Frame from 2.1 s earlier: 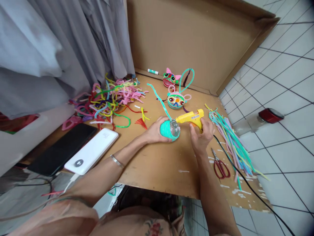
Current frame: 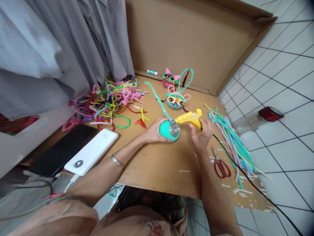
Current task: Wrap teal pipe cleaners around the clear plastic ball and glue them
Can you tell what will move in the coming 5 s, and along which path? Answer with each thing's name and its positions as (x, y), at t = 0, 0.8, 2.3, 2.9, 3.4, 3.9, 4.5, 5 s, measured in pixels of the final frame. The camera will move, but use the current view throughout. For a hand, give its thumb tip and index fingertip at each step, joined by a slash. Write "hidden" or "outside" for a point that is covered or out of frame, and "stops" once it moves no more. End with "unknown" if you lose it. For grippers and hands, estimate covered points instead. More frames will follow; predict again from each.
yellow hot glue gun: (190, 117) (190, 118) (189, 118) (188, 119) (189, 118) (189, 118) (189, 117) (200, 117)
right hand: (190, 124)/(196, 119) (189, 125)/(195, 119) (190, 124)/(194, 119) (189, 125)/(193, 119) (190, 125)/(194, 119) (189, 124)/(193, 119) (189, 124)/(193, 119) (198, 121)/(201, 121)

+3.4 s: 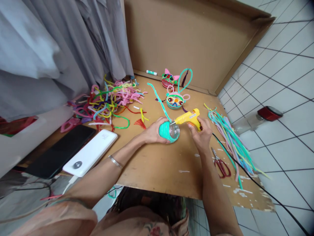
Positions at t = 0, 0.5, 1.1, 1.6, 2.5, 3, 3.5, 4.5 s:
yellow hot glue gun: (189, 118) (189, 118) (188, 117) (200, 117) (200, 131) stops
teal pipe cleaner: (160, 100) (159, 99) (161, 99) (160, 99) (160, 100) (192, 122) (186, 127) (187, 127)
right hand: (189, 125)/(193, 119) (189, 124)/(193, 118) (189, 124)/(193, 119) (198, 121)/(200, 121) (176, 124)/(181, 115) (177, 132)/(176, 133) (174, 134)/(171, 135) (173, 134)/(170, 135)

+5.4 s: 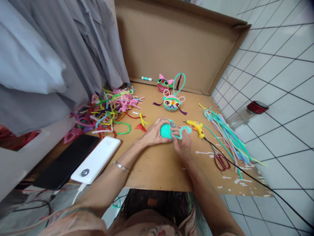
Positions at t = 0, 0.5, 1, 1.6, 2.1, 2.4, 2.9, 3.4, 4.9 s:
teal pipe cleaner: (181, 130) (179, 137) (182, 135) (182, 136) (183, 136) (183, 135) (183, 134) (183, 134) (188, 132)

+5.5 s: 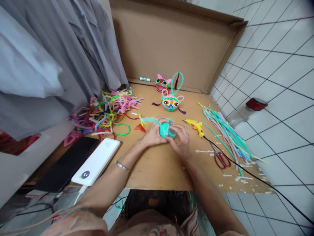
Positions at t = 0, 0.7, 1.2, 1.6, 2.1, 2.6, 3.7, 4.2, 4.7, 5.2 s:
teal pipe cleaner: (154, 120) (170, 112) (176, 108) (183, 107) (177, 105) (163, 94) (153, 99) (154, 100) stops
left hand: (169, 139)/(168, 123) (169, 138)/(168, 122) (171, 141)/(171, 124) (170, 141)/(171, 125) (170, 141)/(171, 125) (170, 136)/(165, 119) (169, 132)/(160, 116) stops
right hand: (168, 135)/(169, 129) (170, 135)/(170, 127) (172, 133)/(170, 129) (174, 131)/(171, 130) (173, 126)/(172, 128) (184, 120)/(181, 123) (192, 127)/(201, 128) stops

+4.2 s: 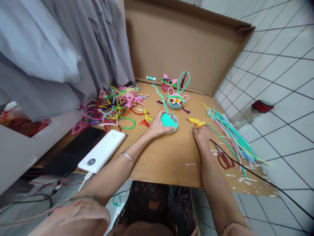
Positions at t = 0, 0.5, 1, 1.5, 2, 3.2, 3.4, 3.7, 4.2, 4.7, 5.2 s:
clear plastic ball wrapped in teal: (169, 122) (169, 121) (169, 121) (169, 121) (168, 121) (171, 126) stops
yellow hot glue gun: (198, 123) (198, 123) (198, 123) (202, 121) (203, 114) (195, 113) stops
teal pipe cleaner: (161, 96) (159, 95) (160, 98) (160, 97) (159, 99) (170, 103) (173, 101) stops
left hand: (174, 129)/(167, 113) (173, 128)/(165, 111) (173, 128)/(166, 112) (172, 129)/(165, 112) (172, 129)/(165, 112) (172, 135)/(173, 117) (172, 136)/(174, 117) stops
right hand: (197, 126)/(204, 127) (196, 126)/(203, 126) (195, 125)/(204, 126) (200, 125)/(205, 125) (196, 119)/(203, 118) (193, 120)/(196, 115) stops

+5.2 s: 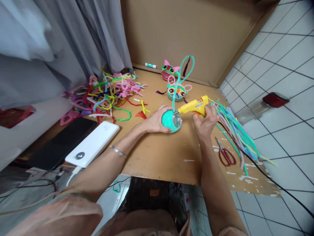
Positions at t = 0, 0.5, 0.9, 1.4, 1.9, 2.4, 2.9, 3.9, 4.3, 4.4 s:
yellow hot glue gun: (196, 106) (196, 106) (196, 106) (196, 107) (194, 107) (202, 110) (202, 116) (204, 120) stops
teal pipe cleaner: (175, 91) (176, 91) (176, 92) (176, 92) (176, 91) (172, 92) (173, 93) (204, 99) (203, 101) (203, 102)
right hand: (195, 114)/(197, 110) (196, 114)/(198, 111) (194, 115)/(197, 111) (195, 115)/(197, 112) (194, 115)/(197, 112) (198, 114)/(206, 112) (199, 118)/(205, 118) (179, 118)/(179, 117) (178, 120)/(179, 121) (177, 121)/(178, 122)

